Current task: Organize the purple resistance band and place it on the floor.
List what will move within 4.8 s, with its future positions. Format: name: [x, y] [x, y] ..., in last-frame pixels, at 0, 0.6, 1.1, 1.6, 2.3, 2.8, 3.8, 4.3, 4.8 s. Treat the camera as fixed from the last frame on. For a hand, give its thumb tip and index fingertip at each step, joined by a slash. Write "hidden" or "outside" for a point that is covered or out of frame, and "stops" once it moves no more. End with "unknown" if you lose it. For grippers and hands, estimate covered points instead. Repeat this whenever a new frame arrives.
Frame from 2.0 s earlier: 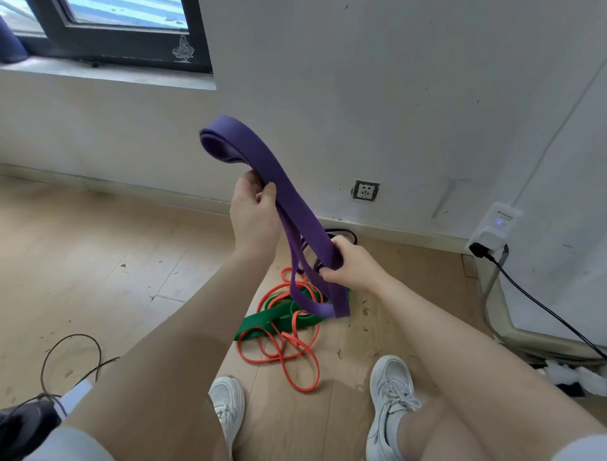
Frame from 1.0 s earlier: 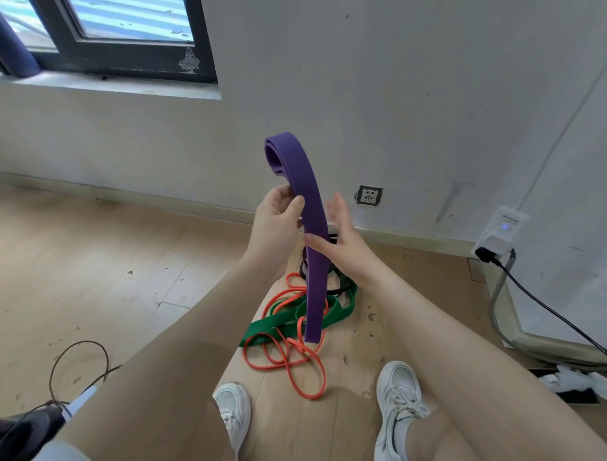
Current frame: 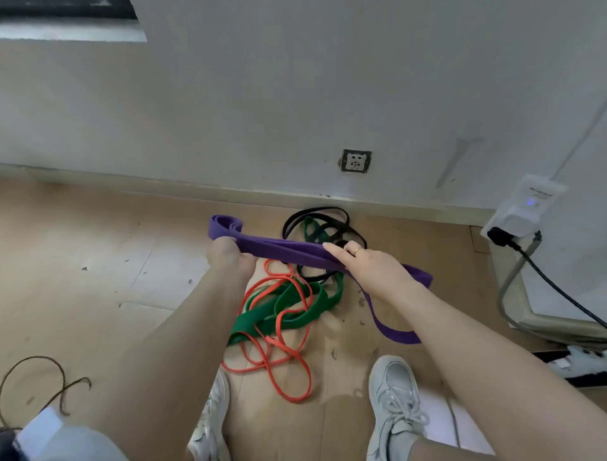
purple resistance band: [299, 253] [295, 254] [298, 259] [302, 226] [299, 230] [305, 246] [311, 220] [318, 217] [331, 212]
left hand: [245, 240]/[233, 229] [248, 251]/[246, 256] [255, 251]/[256, 250] [262, 225]/[260, 226] [276, 239]/[271, 233] [272, 251]/[276, 244] [277, 223]/[286, 212] [285, 220]/[291, 210] [295, 216]/[298, 205]
right hand: [366, 267]/[326, 231] [316, 260]/[318, 242] [337, 267]/[332, 251] [335, 220]/[330, 214] [326, 225]/[322, 223] [332, 246]/[327, 244] [348, 225]/[337, 216] [366, 234]/[367, 221] [389, 219]/[389, 216]

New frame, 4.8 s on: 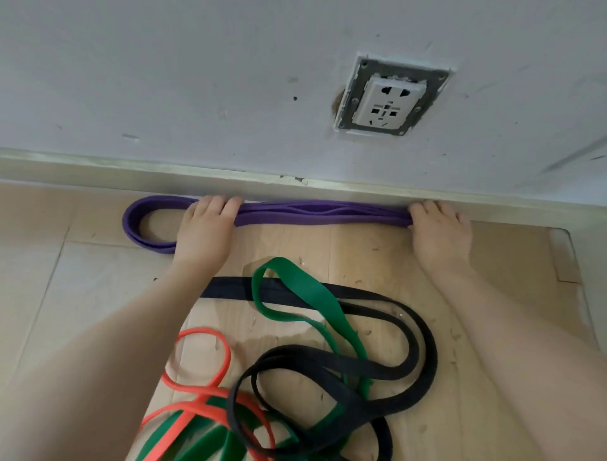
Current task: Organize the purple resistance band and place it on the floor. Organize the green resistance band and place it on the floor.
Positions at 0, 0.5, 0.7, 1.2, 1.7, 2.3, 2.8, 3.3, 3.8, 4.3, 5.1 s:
purple resistance band: [303, 212] [274, 217] hidden hidden hidden hidden hidden hidden hidden hidden hidden
green resistance band: [327, 304] [327, 304] [327, 304] [329, 368] hidden hidden hidden hidden hidden hidden hidden
left hand: [227, 220]/[232, 194] [190, 217]/[194, 198] [196, 234]/[193, 206] [255, 411]/[284, 353] unknown
right hand: [420, 225]/[417, 215] [393, 252]/[412, 209] [334, 272]/[334, 239] [333, 458]/[320, 407] unknown

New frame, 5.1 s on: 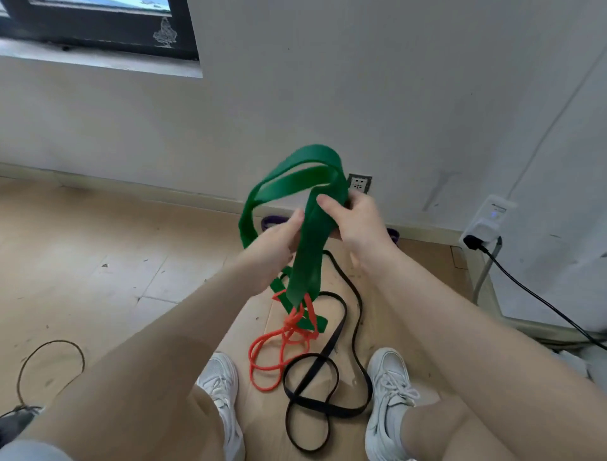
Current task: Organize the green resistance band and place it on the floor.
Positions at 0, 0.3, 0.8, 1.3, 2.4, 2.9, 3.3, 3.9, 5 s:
green resistance band: [315, 223] [303, 217] [280, 234] [269, 271] [265, 274] [277, 248] [287, 249] [274, 265] [257, 240]
orange resistance band: [287, 335] [287, 335] [291, 343] [312, 342] [302, 294] [310, 251] [312, 274] [326, 246] [281, 293]
left hand: [306, 209]/[317, 223] [303, 231]/[310, 217] [261, 201]/[257, 196] [255, 241]/[249, 252] [265, 225]/[266, 202] [250, 239]/[258, 222] [264, 233]/[274, 216] [243, 256]/[252, 252] [252, 200]/[249, 184]
right hand: [319, 194]/[315, 194] [311, 155]/[307, 152] [298, 266]/[297, 276] [299, 278]/[307, 280] [313, 222]/[314, 228] [369, 198]/[375, 204] [341, 279]/[343, 282] [407, 158]/[397, 186] [273, 260]/[276, 264]

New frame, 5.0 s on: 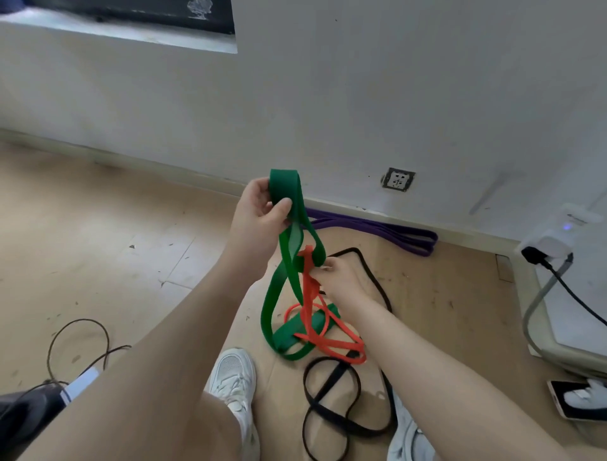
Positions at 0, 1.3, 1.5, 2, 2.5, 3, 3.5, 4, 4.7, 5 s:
green resistance band: [289, 247] [290, 283] [297, 289] [345, 249] [373, 197] [402, 180] [418, 166] [424, 148] [407, 211] [399, 210]
orange resistance band: [311, 304] [450, 391] outside stops
left hand: [287, 200]/[285, 181] [288, 234]/[292, 218] [305, 226]/[311, 209] [303, 241]/[331, 228] [328, 237]/[325, 179] [435, 96]/[426, 53] outside [336, 208]/[344, 175] [403, 221]/[393, 210] [401, 212]/[419, 177]
right hand: [304, 265]/[306, 269] [471, 224]/[461, 234] [381, 258]/[384, 234] [354, 274]/[338, 258] [383, 153]/[372, 119] [412, 102]/[421, 52] [379, 230]/[370, 217] [442, 152]/[443, 151] [430, 237]/[405, 217] [383, 265]/[375, 224]

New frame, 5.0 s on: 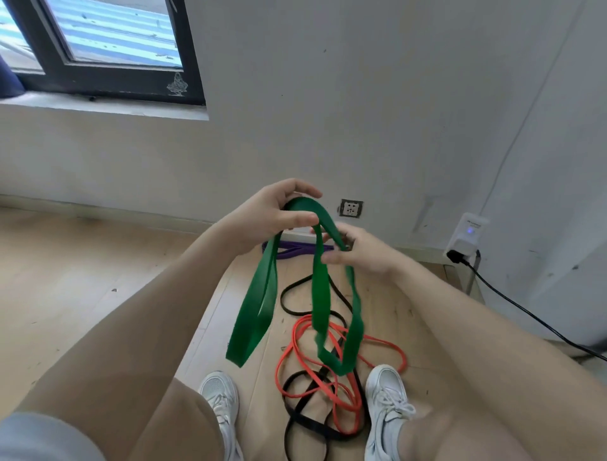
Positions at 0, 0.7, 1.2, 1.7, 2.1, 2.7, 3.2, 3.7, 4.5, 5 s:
green resistance band: [318, 219] [322, 219] [328, 269] [340, 267] [310, 277] [298, 266] [306, 269] [308, 267] [287, 274] [271, 270]
left hand: [316, 218]/[323, 196] [319, 252]/[316, 223] [324, 196]/[329, 178] [316, 223]/[321, 206] [307, 236]/[312, 228] [312, 237]/[311, 221] [318, 233]/[297, 213] [321, 237]/[306, 231] [282, 213]/[271, 211] [247, 220]/[238, 220]
right hand: [314, 258]/[308, 232] [313, 228]/[312, 203] [326, 269]/[321, 255] [331, 217]/[323, 214] [307, 222]/[309, 210] [305, 222]/[299, 214] [316, 205]/[328, 210] [319, 213]/[322, 216] [303, 329]/[296, 325] [364, 315]/[355, 302]

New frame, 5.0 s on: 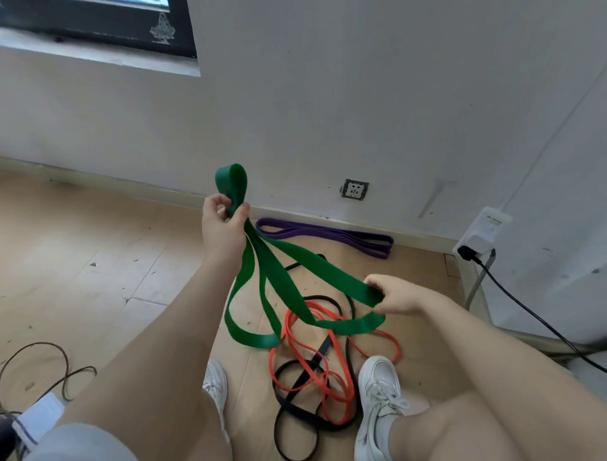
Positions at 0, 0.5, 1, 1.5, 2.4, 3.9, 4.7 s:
green resistance band: [270, 261] [283, 259] [277, 258] [271, 264] [313, 260] [330, 248] [317, 283]
left hand: [245, 202]/[234, 201] [240, 214]/[230, 213] [237, 211]/[227, 209] [220, 210]/[209, 211] [321, 204]/[319, 195] [327, 166]/[326, 132] [321, 164]/[317, 161]
right hand: [370, 313]/[361, 298] [391, 270]/[383, 272] [410, 265]/[403, 270] [419, 280]/[418, 277] [304, 201]/[316, 190] [325, 188]/[336, 176] [315, 198]/[323, 191]

